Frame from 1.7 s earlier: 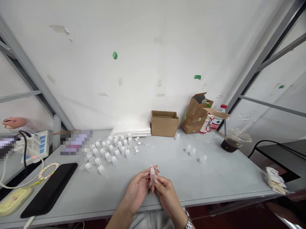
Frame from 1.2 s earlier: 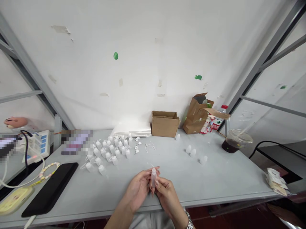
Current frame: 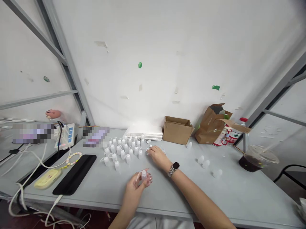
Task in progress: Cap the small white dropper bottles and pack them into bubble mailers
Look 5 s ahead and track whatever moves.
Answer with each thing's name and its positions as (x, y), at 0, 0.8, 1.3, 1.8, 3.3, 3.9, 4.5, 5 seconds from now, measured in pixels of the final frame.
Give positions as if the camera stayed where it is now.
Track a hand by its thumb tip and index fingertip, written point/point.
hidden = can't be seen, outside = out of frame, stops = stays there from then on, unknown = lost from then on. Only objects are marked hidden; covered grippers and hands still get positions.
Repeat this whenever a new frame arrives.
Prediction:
small white dropper bottle: (144, 176) (152, 179) (151, 181) (150, 181) (151, 178) (151, 176) (152, 179) (152, 176)
white needle-tip cap: (148, 153) (158, 168) (157, 175) (156, 178) (156, 175) (154, 174) (156, 177) (157, 171)
left hand: (151, 177)/(149, 171) (158, 182)/(158, 176) (156, 183)/(158, 173) (152, 180)/(156, 171) (150, 177)/(157, 169) (148, 176)/(155, 167) (150, 178)/(157, 171) (152, 177)/(155, 169)
right hand: (149, 154)/(146, 154) (158, 169)/(157, 168) (159, 176)/(155, 175) (163, 180)/(156, 182) (159, 176)/(152, 174) (158, 175)/(155, 176) (159, 179)/(159, 183) (158, 170)/(158, 175)

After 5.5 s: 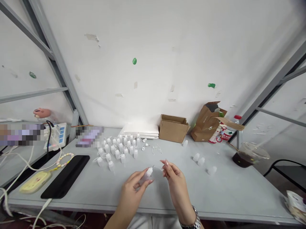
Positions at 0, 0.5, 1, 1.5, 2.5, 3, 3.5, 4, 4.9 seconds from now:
small white dropper bottle: (146, 176) (147, 176) (151, 179) (151, 180) (159, 153) (141, 151) stops
small white dropper bottle: (212, 170) (212, 170) (212, 170) (212, 170) (212, 170) (212, 170) (212, 170) (199, 172) (175, 176)
white needle-tip cap: (150, 170) (151, 171) (155, 176) (155, 176) (160, 151) (141, 147) (143, 148) stops
left hand: (151, 179)/(151, 170) (151, 181)/(151, 171) (151, 183)/(153, 173) (151, 184)/(153, 174) (142, 180)/(143, 167) (138, 180)/(144, 174) (139, 181)/(145, 174) (141, 182)/(146, 175) (155, 157)/(155, 154)
right hand: (166, 163)/(162, 162) (163, 167)/(162, 175) (162, 167)/(163, 178) (161, 168)/(161, 177) (151, 147)/(151, 153) (141, 143)/(142, 147) (161, 158)/(159, 156) (212, 166)/(221, 164) (172, 175)/(170, 170)

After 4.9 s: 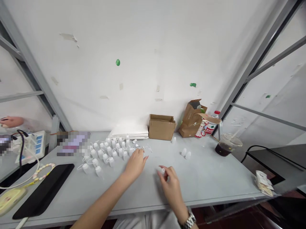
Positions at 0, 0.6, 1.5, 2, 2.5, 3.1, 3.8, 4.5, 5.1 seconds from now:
small white dropper bottle: (163, 172) (160, 173) (150, 174) (151, 173) (151, 172) (151, 174) (152, 172) (152, 172) (148, 172)
thin white cap tether: hidden (149, 150) (147, 167) (149, 164) (147, 165) (145, 164) (145, 163) (149, 163) (147, 166)
left hand: (145, 156)/(145, 154) (148, 147)/(149, 148) (146, 167)/(147, 165) (148, 167)/(150, 167) (147, 167)/(149, 165) (148, 168)/(153, 165) (149, 170)/(153, 165) (148, 171)/(152, 168) (150, 168)/(153, 165)
right hand: (160, 171)/(160, 167) (155, 172)/(155, 171) (149, 177)/(148, 175) (150, 177)/(149, 172) (151, 176)/(150, 173) (152, 177)/(150, 178) (151, 175)/(152, 179) (150, 176)/(151, 179) (148, 179)/(147, 174)

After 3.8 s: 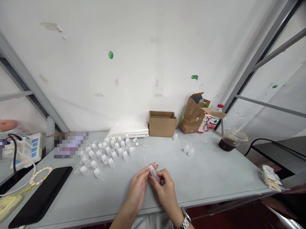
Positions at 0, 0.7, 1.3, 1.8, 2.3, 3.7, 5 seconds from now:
small white dropper bottle: (154, 173) (154, 173) (150, 174) (152, 175) (152, 175) (152, 175) (128, 175)
thin white cap tether: (146, 163) (151, 163) (149, 166) (148, 170) (148, 167) (149, 164) (130, 162)
left hand: (150, 171)/(155, 165) (149, 171)/(154, 168) (151, 168)/(154, 165) (150, 169)/(153, 162) (150, 170)/(155, 162) (150, 170)/(154, 165) (131, 177)/(131, 167)
right hand: (153, 176)/(154, 179) (152, 177)/(153, 179) (150, 179)/(149, 175) (151, 179)/(152, 178) (152, 179)/(151, 180) (153, 179)/(148, 182) (140, 159)/(141, 159)

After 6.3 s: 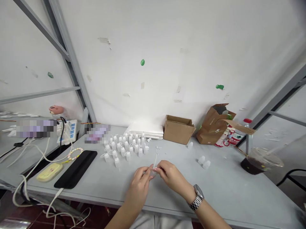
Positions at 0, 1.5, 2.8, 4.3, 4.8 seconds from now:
small white dropper bottle: (150, 173) (153, 174) (154, 176) stops
thin white cap tether: (155, 161) (159, 165) (160, 168) stops
left hand: (148, 175)/(155, 165) (153, 177)/(155, 170) (154, 181)/(155, 173) stops
right hand: (155, 168)/(157, 174) (164, 158)/(159, 157) (162, 162)/(162, 172) (163, 164)/(165, 174) (164, 165)/(165, 177)

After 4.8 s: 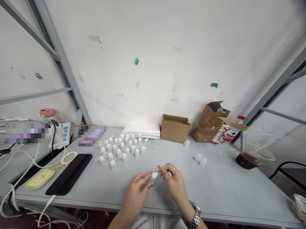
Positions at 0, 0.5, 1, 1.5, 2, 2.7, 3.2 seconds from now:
small white dropper bottle: (153, 178) (153, 179) (148, 174) (133, 160) (133, 165) (130, 157) (135, 159)
white needle-tip cap: (155, 174) (156, 176) (150, 170) (135, 158) (134, 163) (130, 154) (136, 156)
left hand: (151, 182)/(154, 173) (151, 182)/(154, 174) (149, 178)/(150, 172) (126, 174)/(126, 165) (130, 173)/(131, 165) (131, 169)/(130, 160) (130, 176)/(131, 169)
right hand: (160, 165)/(162, 177) (159, 168)/(160, 179) (154, 168)/(153, 168) (133, 159)/(133, 159) (137, 160)/(136, 158) (130, 157)/(128, 152) (169, 156)/(170, 149)

